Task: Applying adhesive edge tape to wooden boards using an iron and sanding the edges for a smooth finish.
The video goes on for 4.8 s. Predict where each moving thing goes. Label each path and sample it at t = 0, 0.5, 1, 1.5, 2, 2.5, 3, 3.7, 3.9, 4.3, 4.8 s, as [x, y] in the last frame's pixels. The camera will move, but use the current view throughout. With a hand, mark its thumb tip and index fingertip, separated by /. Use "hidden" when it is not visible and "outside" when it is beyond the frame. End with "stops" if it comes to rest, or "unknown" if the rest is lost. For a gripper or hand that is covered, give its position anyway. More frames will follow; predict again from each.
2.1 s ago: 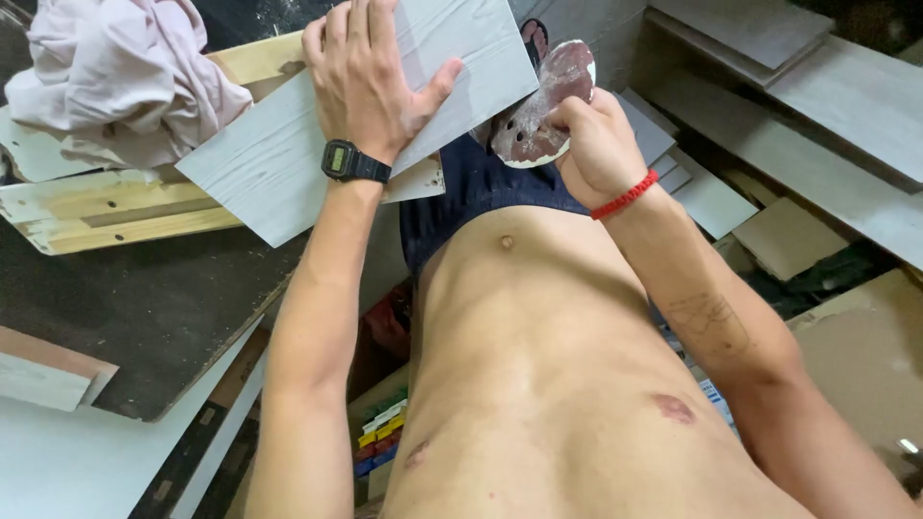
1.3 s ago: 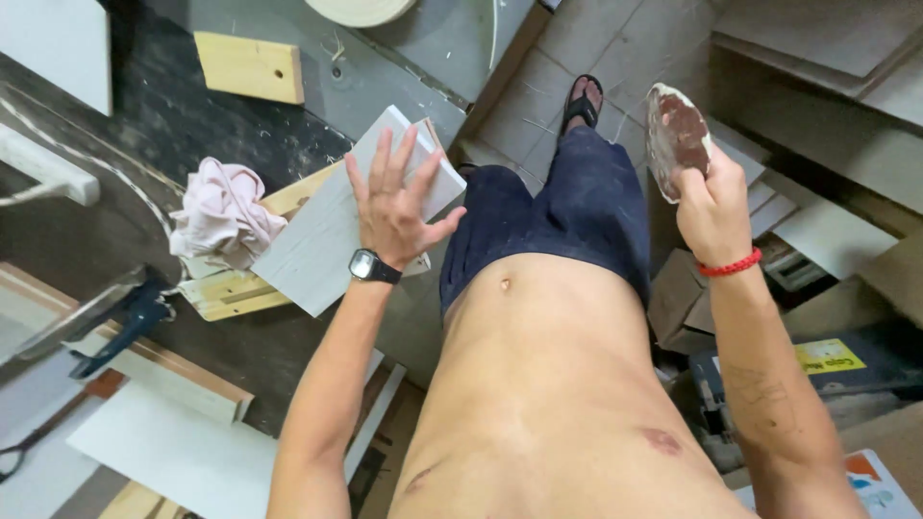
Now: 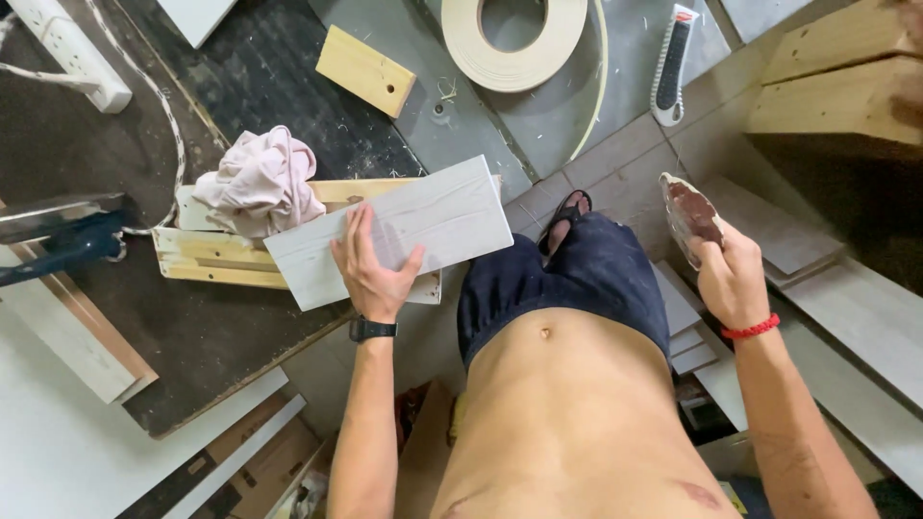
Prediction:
grey wood-grain board: [389, 234] [379, 234] [371, 241] [372, 244] [370, 243] [370, 241] [369, 243] [367, 245] [370, 246] stops
round sanding disc: [691, 216] [624, 239] [451, 142] [449, 151] [466, 150] [453, 143] [460, 145] [460, 139] [464, 150] [454, 149] [434, 165]
left hand: [422, 246]/[368, 210] [447, 242]/[396, 174] [440, 219]/[402, 178] [436, 214]/[405, 181] [435, 212]/[403, 180] [431, 216]/[402, 179] [431, 214]/[401, 179] [430, 212]/[398, 181] stops
right hand: [701, 243]/[707, 255] [628, 271]/[619, 278] [482, 172]/[447, 144] [473, 162]/[443, 158] [487, 159]/[480, 169] [476, 147]/[477, 159] [481, 149]/[498, 163] [480, 146]/[498, 164] [480, 155]/[501, 170] [475, 156]/[488, 174] [448, 178]/[465, 197]

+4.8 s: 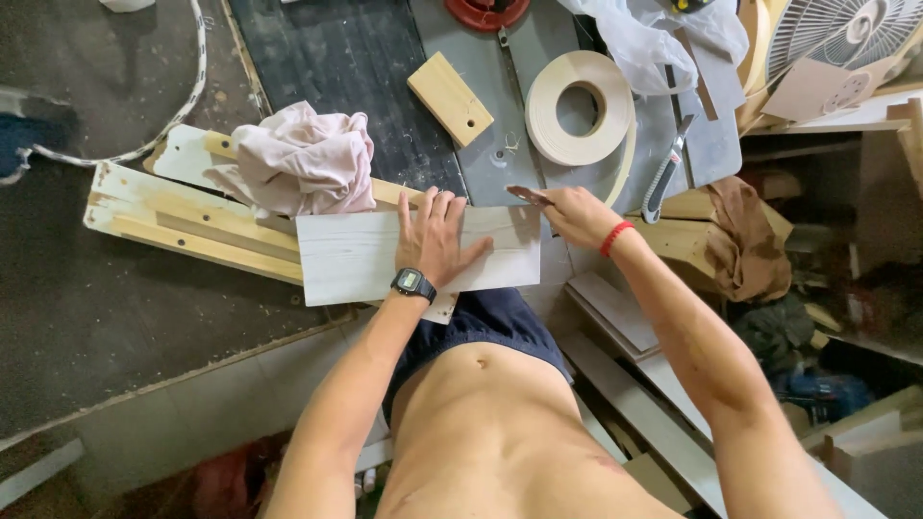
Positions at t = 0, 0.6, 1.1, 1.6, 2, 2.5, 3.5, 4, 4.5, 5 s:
grey wood-grain board: [420, 252] [425, 254] [468, 242] [475, 242] [465, 242] [429, 245] [440, 227] [447, 234] [440, 239] [451, 234]
round sanding disc: [529, 196] [549, 203] [642, 304] [663, 305] [610, 334] [582, 371] [580, 358] [594, 343] [601, 269] [570, 252]
left hand: [495, 239]/[460, 205] [495, 238]/[463, 204] [546, 226]/[514, 200] [527, 189]/[514, 207] [478, 231]/[459, 197] [450, 266]/[421, 209] [438, 238]/[460, 224] [457, 249]/[474, 242] [461, 281]/[469, 249] [505, 254]/[482, 182]
right hand: [543, 210]/[544, 229] [560, 213]/[556, 229] [645, 316]/[636, 322] [666, 316]/[660, 335] [614, 339]/[604, 345] [583, 365]/[578, 368] [580, 356]/[575, 357] [595, 342]/[589, 346] [602, 277]/[588, 280] [567, 259]/[564, 237]

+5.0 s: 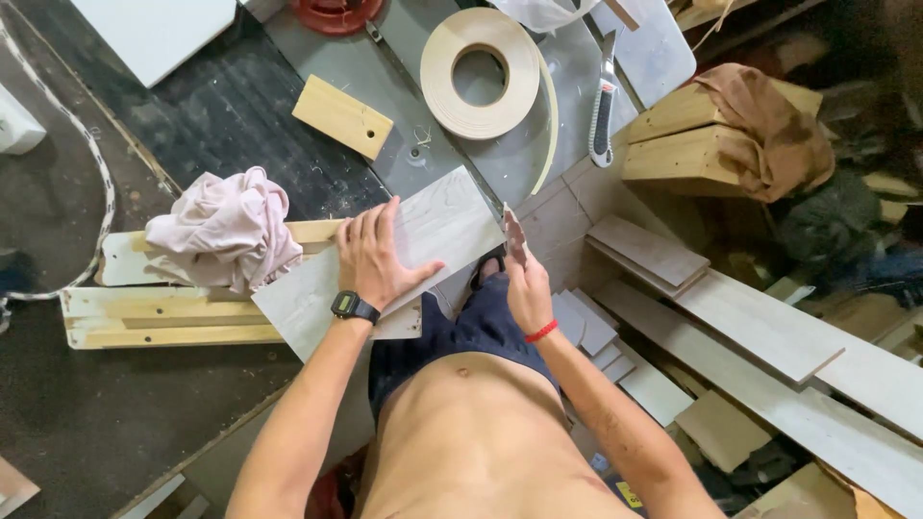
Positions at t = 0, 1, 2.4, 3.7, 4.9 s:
round sanding disc: [515, 236] [465, 180] [496, 227] [500, 225] [474, 190]
right hand: [512, 246]/[507, 222] [468, 219]/[449, 176] [501, 261]/[481, 227] [513, 261]/[493, 222] [477, 226]/[455, 187]

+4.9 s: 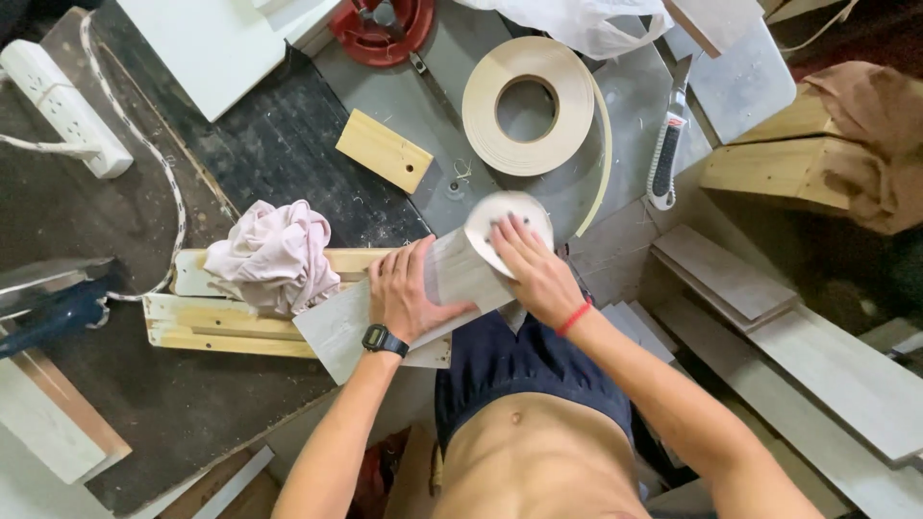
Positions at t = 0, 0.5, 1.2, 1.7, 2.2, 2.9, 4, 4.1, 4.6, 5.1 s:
round sanding disc: [509, 232] [499, 215] [639, 304] [652, 344] [648, 304] [491, 209] [639, 331] [652, 328] [675, 295] [589, 205]
left hand: [479, 307]/[431, 238] [478, 311]/[432, 242] [586, 400]/[607, 354] [533, 263]/[516, 225] [515, 329]/[520, 304] [451, 288]/[419, 246] [590, 377]/[605, 329] [585, 389]/[604, 355] [538, 273]/[525, 263] [538, 357]/[536, 353]
right hand: [510, 268]/[488, 231] [504, 257]/[485, 218] [642, 329]/[639, 298] [646, 363]/[644, 342] [646, 332]/[642, 308] [497, 253]/[473, 212] [644, 349]/[627, 352] [655, 348]/[640, 357] [678, 311]/[671, 329] [615, 193]/[619, 179]

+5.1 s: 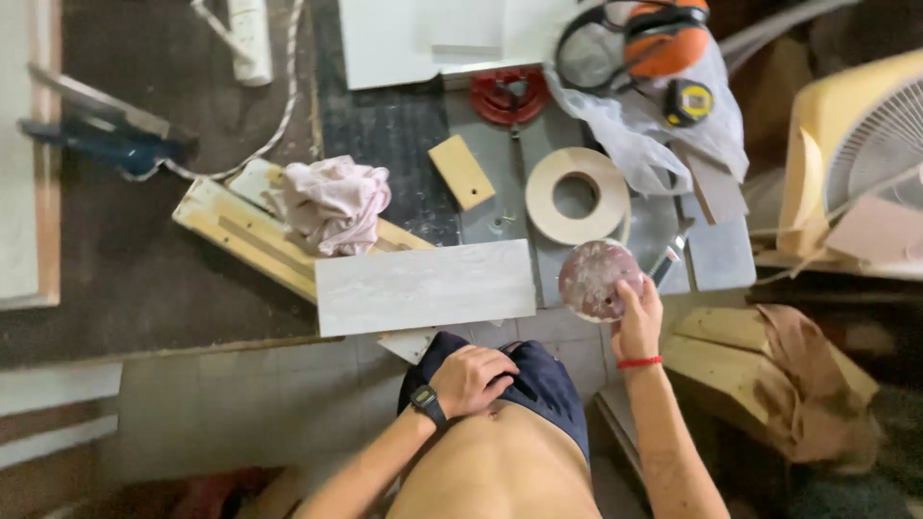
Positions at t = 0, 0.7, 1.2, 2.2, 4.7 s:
grey wood-grain board: [425, 287] [414, 286] [418, 305] outside [376, 38]
round sanding disc: [598, 280] [579, 196] stops
grey board with untrimmed edge tape: [467, 26] [467, 26] [467, 26] [467, 26] outside
left hand: [513, 376]/[511, 373] [341, 341]/[326, 323] [320, 320]/[331, 314] [358, 68]/[359, 58] [391, 60]/[375, 14]
right hand: [621, 278]/[628, 270] [535, 282]/[535, 275] [536, 283]/[531, 287] [509, 414]/[511, 400] [585, 402]/[585, 397]

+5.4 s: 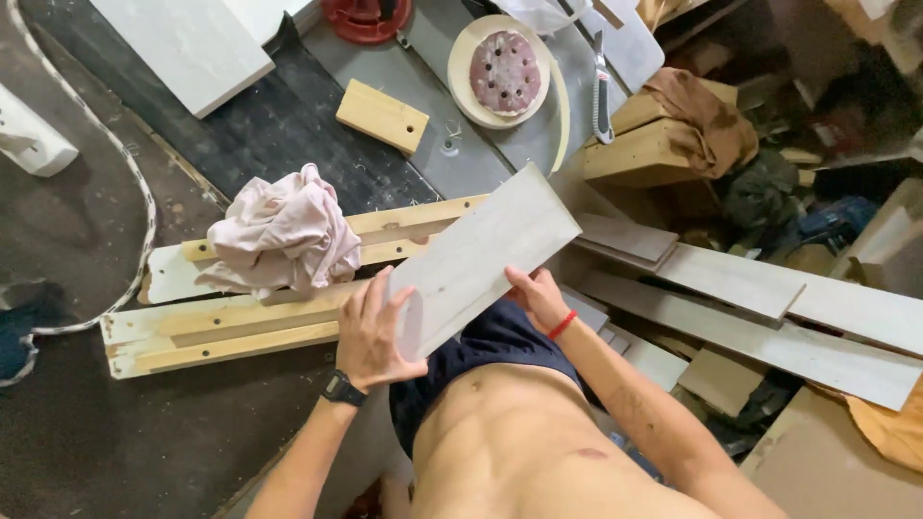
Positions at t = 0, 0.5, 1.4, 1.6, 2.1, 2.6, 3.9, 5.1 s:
grey board with untrimmed edge tape: [469, 264] [447, 241] [466, 235] [469, 233] [472, 230] [473, 224] [471, 222] [466, 229]
utility knife: [600, 94] [600, 94] [598, 174] [569, 224] [584, 208] [585, 193] [570, 178] [652, 214]
left hand: [416, 355]/[411, 288] [399, 337]/[386, 269] [473, 221]/[436, 191] stops
right hand: [508, 267]/[507, 253] [499, 263]/[495, 274] [590, 190]/[593, 165] [555, 239]/[555, 217] [560, 218]/[562, 209] [559, 203]/[563, 197] [545, 198]/[549, 187] [659, 196]/[640, 199]

